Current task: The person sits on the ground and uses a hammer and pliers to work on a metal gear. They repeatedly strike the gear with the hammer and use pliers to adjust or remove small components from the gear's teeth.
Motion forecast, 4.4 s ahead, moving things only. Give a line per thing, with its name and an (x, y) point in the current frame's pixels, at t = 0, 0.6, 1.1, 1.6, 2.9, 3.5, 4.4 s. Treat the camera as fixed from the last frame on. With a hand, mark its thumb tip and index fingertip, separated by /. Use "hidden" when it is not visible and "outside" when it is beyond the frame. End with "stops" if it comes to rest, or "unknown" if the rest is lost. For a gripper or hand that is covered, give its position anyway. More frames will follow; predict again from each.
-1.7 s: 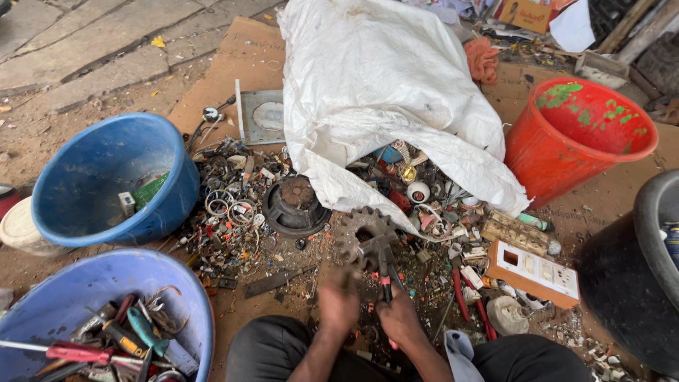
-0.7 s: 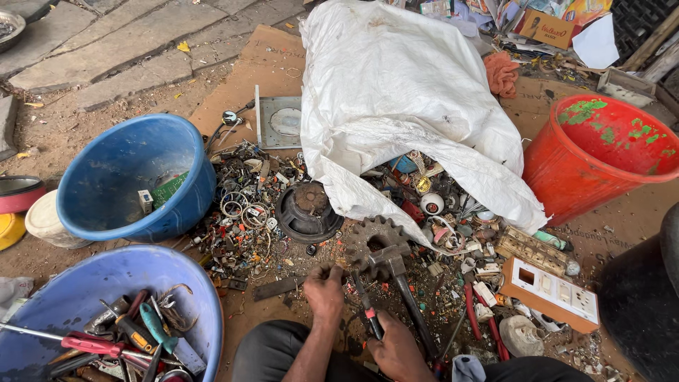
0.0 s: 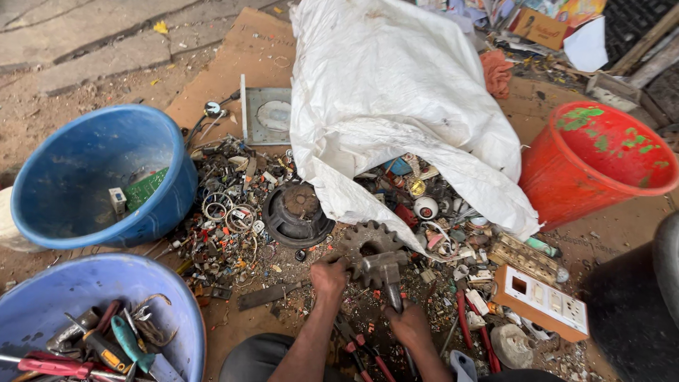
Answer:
steel hammer: (390, 284) (395, 273) (394, 272) (391, 275) (382, 315) stops
small scrap component: (337, 258) (338, 260) (339, 261) (339, 265) (395, 329) (391, 366) (367, 305)
left hand: (341, 265)/(342, 258) (341, 261)/(341, 256) (342, 264)/(343, 261) (342, 265)/(343, 261) (390, 325)/(390, 320) (386, 362)/(380, 354) (369, 314)/(369, 304)
right hand: (384, 310)/(391, 312) (388, 301)/(399, 282) (391, 295)/(406, 271) (390, 296)/(407, 271) (402, 328)/(404, 319) (405, 369)/(405, 367) (551, 335)/(542, 319)

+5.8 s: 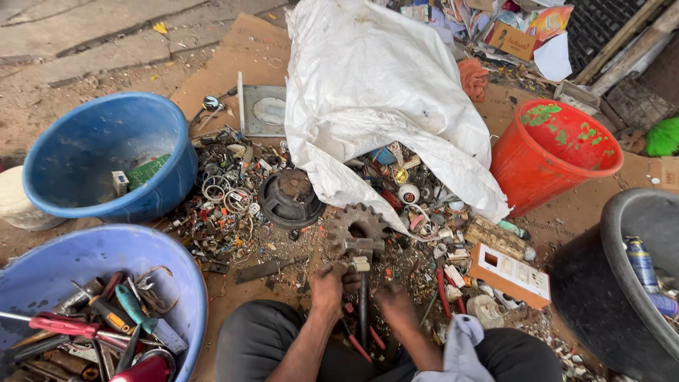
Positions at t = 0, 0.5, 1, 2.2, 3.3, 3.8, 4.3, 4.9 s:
steel hammer: (364, 282) (385, 264) (389, 271) (368, 283) (357, 293) (387, 250) (377, 249) (382, 246)
small scrap component: (359, 265) (345, 233) hidden (354, 233) (345, 244) (348, 250) (343, 246) (344, 242)
left hand: (344, 267)/(350, 267) (332, 241)/(336, 236) (338, 235)/(337, 227) (348, 234)/(334, 220) (345, 243)/(345, 234) (352, 246)/(353, 246) (340, 252)/(342, 238) (338, 247)/(341, 240)
right hand: (373, 291)/(378, 284) (370, 281)/(373, 284) (373, 283)/(375, 285) (420, 250)/(431, 248) (364, 314)/(366, 300) (385, 281)/(394, 288) (379, 272)/(388, 271) (382, 271)/(391, 274)

